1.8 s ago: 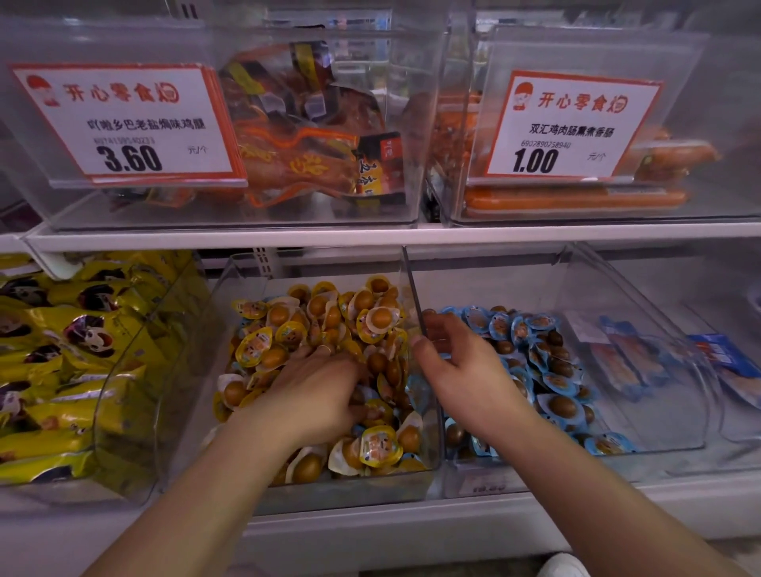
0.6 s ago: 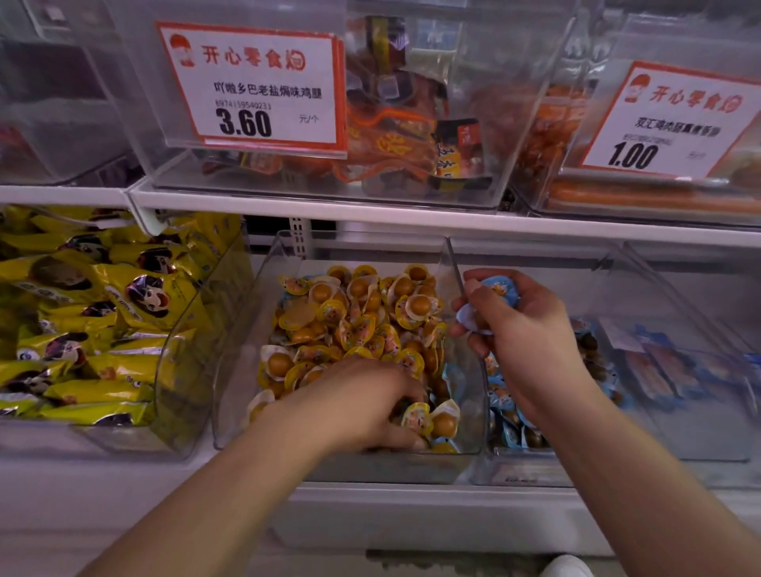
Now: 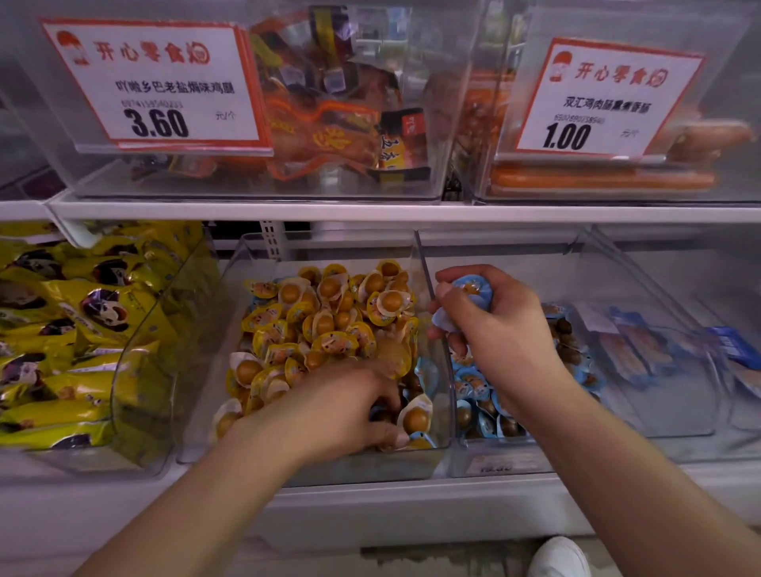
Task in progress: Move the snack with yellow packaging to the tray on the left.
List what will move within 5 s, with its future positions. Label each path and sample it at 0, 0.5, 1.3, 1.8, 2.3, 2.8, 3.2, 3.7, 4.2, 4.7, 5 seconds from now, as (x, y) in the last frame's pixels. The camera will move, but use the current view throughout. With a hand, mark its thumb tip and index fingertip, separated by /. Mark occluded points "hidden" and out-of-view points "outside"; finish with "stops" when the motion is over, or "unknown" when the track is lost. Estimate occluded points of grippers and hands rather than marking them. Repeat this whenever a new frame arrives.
bunch of blue-wrapped egg snacks: hidden hidden hidden hidden hidden hidden hidden hidden (319, 328) (229, 357) (233, 358)
left hand: (412, 437)/(401, 409) (390, 429)/(383, 360) (437, 329)/(424, 261) (380, 404)/(390, 387) (328, 410)/(335, 388) (308, 403)/(323, 398) (334, 433)/(313, 417) (320, 383)/(317, 347) (261, 321)/(318, 329) (222, 319)/(237, 303) (229, 322)/(245, 306)
right hand: (443, 286)/(439, 282) (433, 294)/(433, 287) (410, 270)/(381, 280) (556, 283)/(545, 296) (382, 362)/(369, 355) (329, 434)/(310, 390) (326, 446)/(325, 394) (315, 449)/(316, 418) (329, 310)/(306, 310) (303, 424)/(267, 445) (325, 402)/(331, 421)

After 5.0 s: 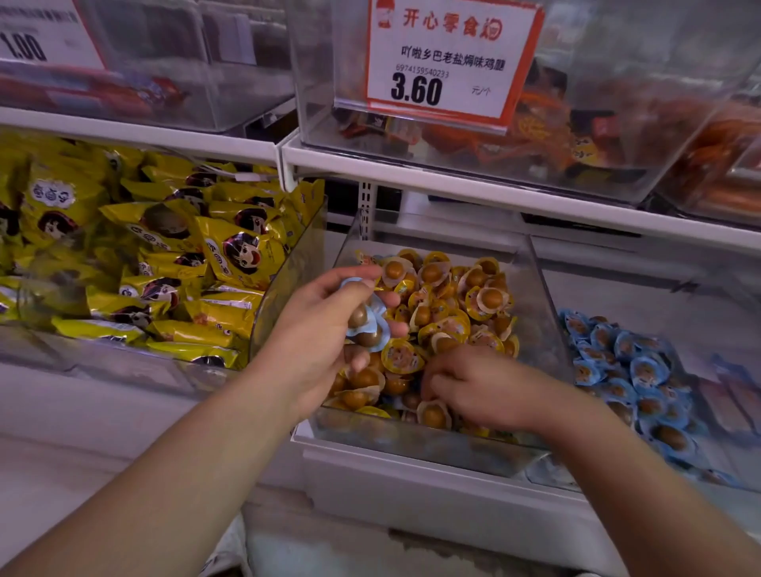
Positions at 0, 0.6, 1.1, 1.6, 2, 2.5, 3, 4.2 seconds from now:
bunch of blue-wrapped egg snacks: (365, 318) (369, 311) (375, 305) (376, 309) (400, 305) (510, 314) (607, 321) hidden
blue-wrapped egg snacks: hidden (404, 402) (409, 401) (478, 325) (475, 311) hidden hidden hidden
left hand: (368, 284)/(384, 273) (376, 287)/(390, 275) (384, 279)/(396, 271) (385, 284)/(396, 275) (401, 276)/(411, 266) (524, 327)/(515, 269) (470, 392)/(460, 384) (387, 295)/(402, 292)
right hand: (428, 379)/(426, 399) (399, 418)/(397, 386) (391, 420)/(367, 385) (444, 317)/(441, 308) (472, 297)/(457, 303) (517, 277)/(464, 283) (616, 283)/(603, 296) (452, 400)/(424, 409)

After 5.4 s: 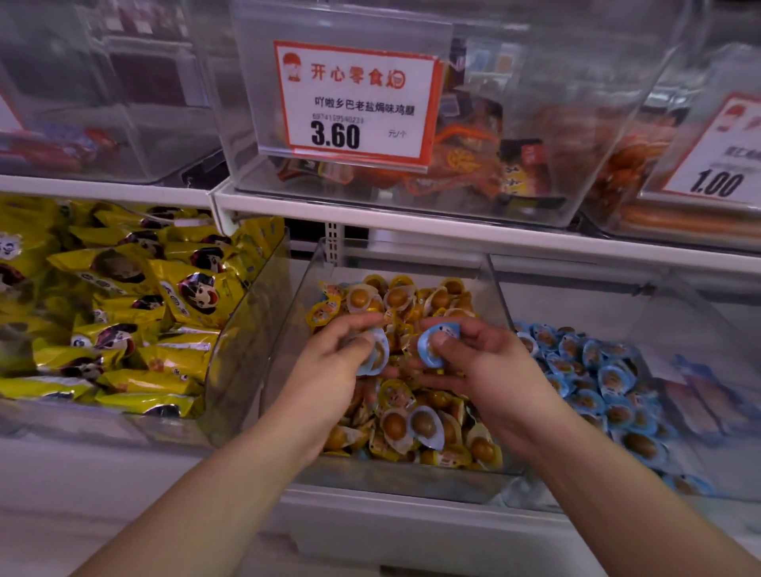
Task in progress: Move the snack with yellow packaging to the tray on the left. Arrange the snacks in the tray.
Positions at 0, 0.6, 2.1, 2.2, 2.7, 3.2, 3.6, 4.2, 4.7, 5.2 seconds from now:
blue-wrapped egg snack: (370, 351) (397, 372) hidden hidden hidden hidden hidden hidden hidden hidden
blue-wrapped egg snack: (436, 344) (487, 351) (641, 351) hidden hidden hidden hidden hidden hidden hidden
blue-wrapped egg snacks: hidden hidden hidden hidden hidden (477, 435) (476, 419) (474, 398) (381, 330) (399, 355)
left hand: (367, 336)/(388, 319) (414, 381)/(410, 376) (488, 340)/(499, 320) (443, 369)/(472, 374) (498, 446)/(490, 412) (469, 430)/(472, 392) (492, 448)/(487, 387) (481, 425)/(487, 397) (394, 331)/(404, 328) (405, 350)/(420, 324)
right hand: (433, 335)/(419, 329) (484, 338)/(462, 335) (613, 339)/(606, 344) (631, 399)/(631, 402) (501, 372)/(496, 321) (499, 374)/(492, 322) (503, 370)/(493, 323) (503, 368)/(498, 317) (464, 337)/(452, 314) (410, 324)/(367, 337)

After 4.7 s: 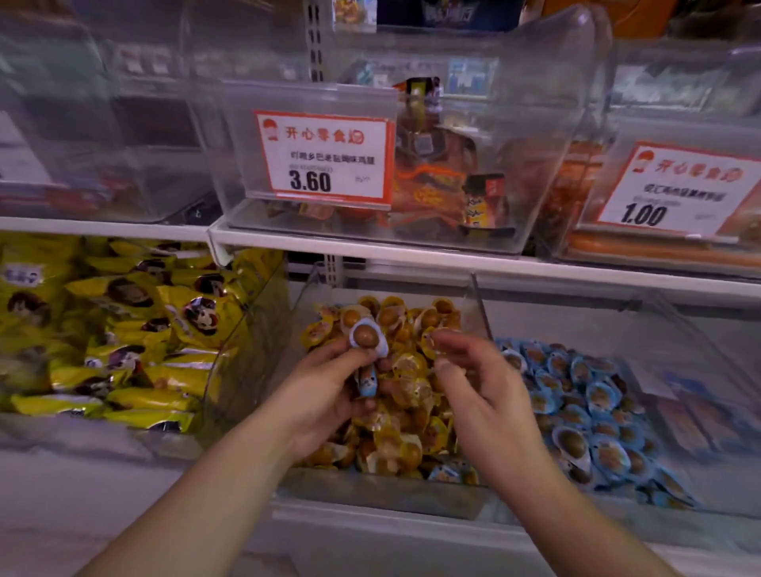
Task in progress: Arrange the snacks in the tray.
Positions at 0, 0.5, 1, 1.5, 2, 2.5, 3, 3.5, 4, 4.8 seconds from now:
blue-wrapped egg snacks: (367, 349) (383, 372) (537, 362) hidden hidden hidden hidden hidden hidden hidden
blue-wrapped egg snacks: hidden hidden hidden hidden hidden hidden (423, 436) (378, 370) (413, 361) (479, 342)
yellow-wrapped egg snacks: hidden hidden hidden hidden hidden hidden hidden (383, 347) (360, 364) hidden
left hand: (379, 349)/(390, 346) (388, 367)/(402, 343) (429, 398)/(446, 398) (469, 474)/(470, 451) (497, 477)/(490, 469) (479, 467)/(465, 475) (457, 473)/(447, 445) (363, 317)/(378, 324) (349, 339)/(359, 330) (431, 382)/(442, 364)
right hand: (441, 355)/(431, 333) (393, 343)/(355, 356) (522, 328)/(507, 321) (542, 364)/(530, 369) (533, 357)/(520, 374) (510, 352)/(498, 366) (529, 331)/(510, 334) (367, 373)/(371, 358) (386, 376)/(373, 370) (467, 336)/(463, 323)

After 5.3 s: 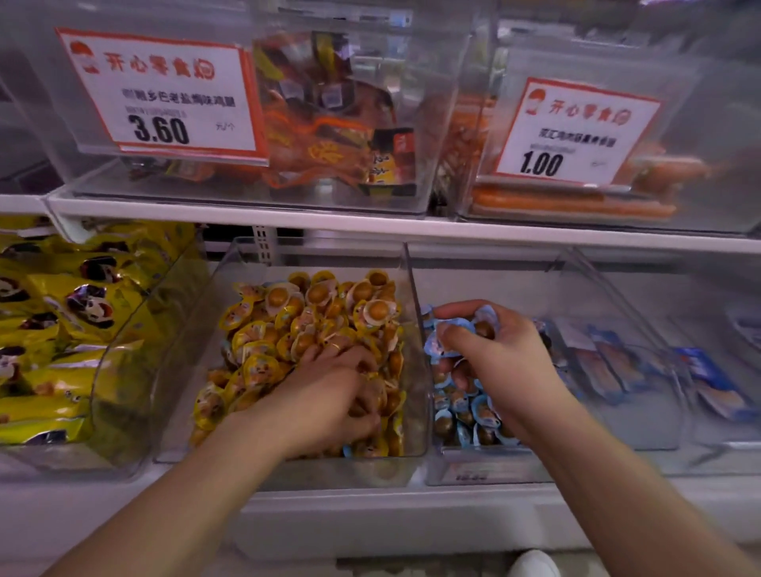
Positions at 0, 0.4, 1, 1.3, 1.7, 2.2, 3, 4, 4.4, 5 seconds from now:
blue-wrapped egg snacks: (458, 333) (450, 354) hidden hidden hidden hidden hidden hidden hidden hidden
blue-wrapped egg snack: hidden hidden (348, 453) (336, 409) (318, 349) (428, 281) hidden hidden hidden hidden
left hand: (381, 426)/(370, 417) (426, 326)/(440, 318) (354, 453)/(355, 445) (350, 449)/(367, 437) (326, 356)/(307, 373) (226, 349)/(237, 323) (174, 380)/(182, 333) (168, 374)/(188, 337) (170, 377)/(191, 343) (170, 375)/(194, 345)
right hand: (444, 329)/(437, 319) (436, 314)/(413, 333) (470, 304)/(460, 310) (415, 329)/(405, 330) (418, 302)/(402, 303) (401, 270)/(396, 270) (214, 426)/(217, 447) (243, 404)/(277, 438) (187, 438)/(215, 465) (163, 437)/(180, 434)

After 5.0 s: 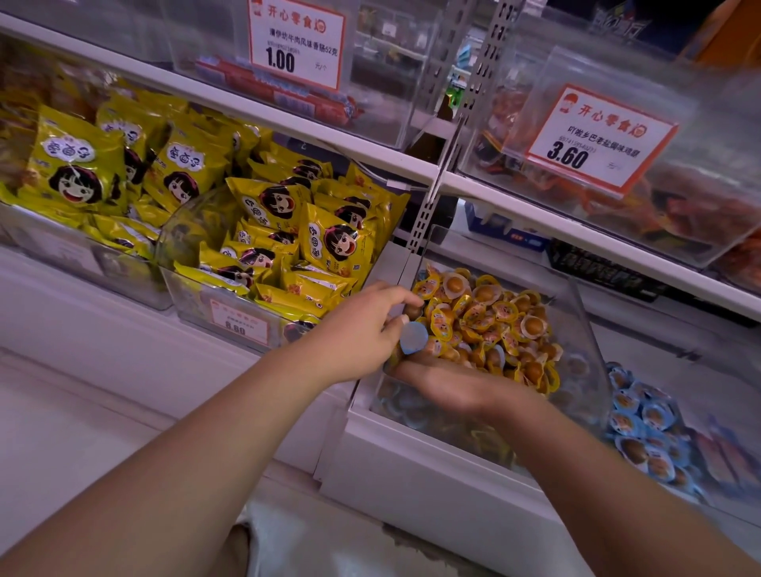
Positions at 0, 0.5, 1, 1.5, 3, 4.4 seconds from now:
handful of blue-wrapped egg snacks: hidden hidden (435, 362) (534, 340) (615, 369) hidden
left hand: (406, 314)/(423, 298) (407, 314)/(425, 302) (412, 295)/(429, 285) (494, 298)/(528, 305) (526, 332)/(530, 334) (390, 334)/(424, 324)
right hand: (384, 358)/(376, 361) (378, 363)/(372, 362) (419, 318)/(426, 357) (566, 304)/(541, 302) (661, 342)/(646, 331) (397, 391)/(396, 364)

